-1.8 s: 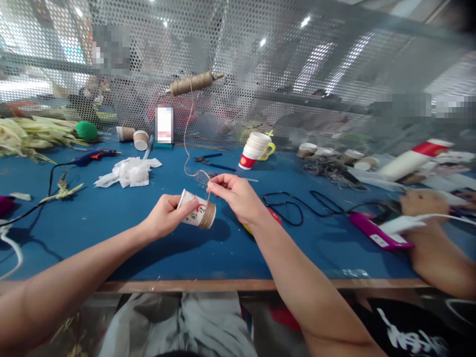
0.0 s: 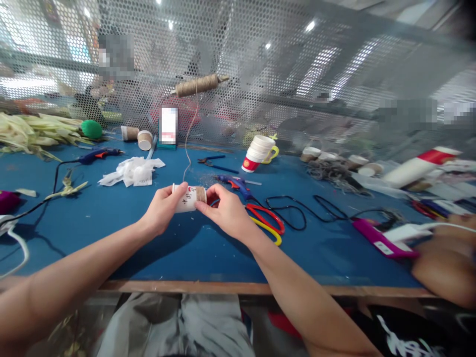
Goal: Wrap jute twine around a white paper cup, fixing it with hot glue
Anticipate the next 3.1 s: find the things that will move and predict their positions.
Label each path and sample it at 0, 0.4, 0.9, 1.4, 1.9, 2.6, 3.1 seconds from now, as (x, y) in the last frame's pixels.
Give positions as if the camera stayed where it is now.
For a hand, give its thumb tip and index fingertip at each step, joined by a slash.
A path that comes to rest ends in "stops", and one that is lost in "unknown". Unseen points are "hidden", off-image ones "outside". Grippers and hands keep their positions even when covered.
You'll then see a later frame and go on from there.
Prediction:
left hand: (191, 183)/(192, 195) (195, 190)/(198, 196) (189, 180)/(193, 188) (187, 181)/(193, 188) (186, 178)/(191, 186) (193, 191)/(196, 192) (199, 199)/(201, 202)
right hand: (195, 203)/(205, 202) (211, 181)/(209, 193) (199, 196)/(204, 195) (199, 200)/(204, 194) (223, 177)/(223, 196) (203, 199)/(208, 200) (202, 194)/(209, 199)

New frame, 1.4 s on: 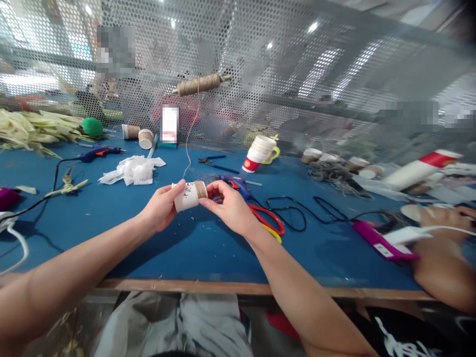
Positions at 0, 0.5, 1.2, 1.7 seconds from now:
left hand: (187, 180)/(193, 188) (187, 178)/(191, 186) (194, 190)/(197, 191) (200, 199)/(202, 201)
right hand: (199, 200)/(204, 194) (224, 177)/(224, 195) (203, 198)/(209, 200) (203, 193)/(210, 199)

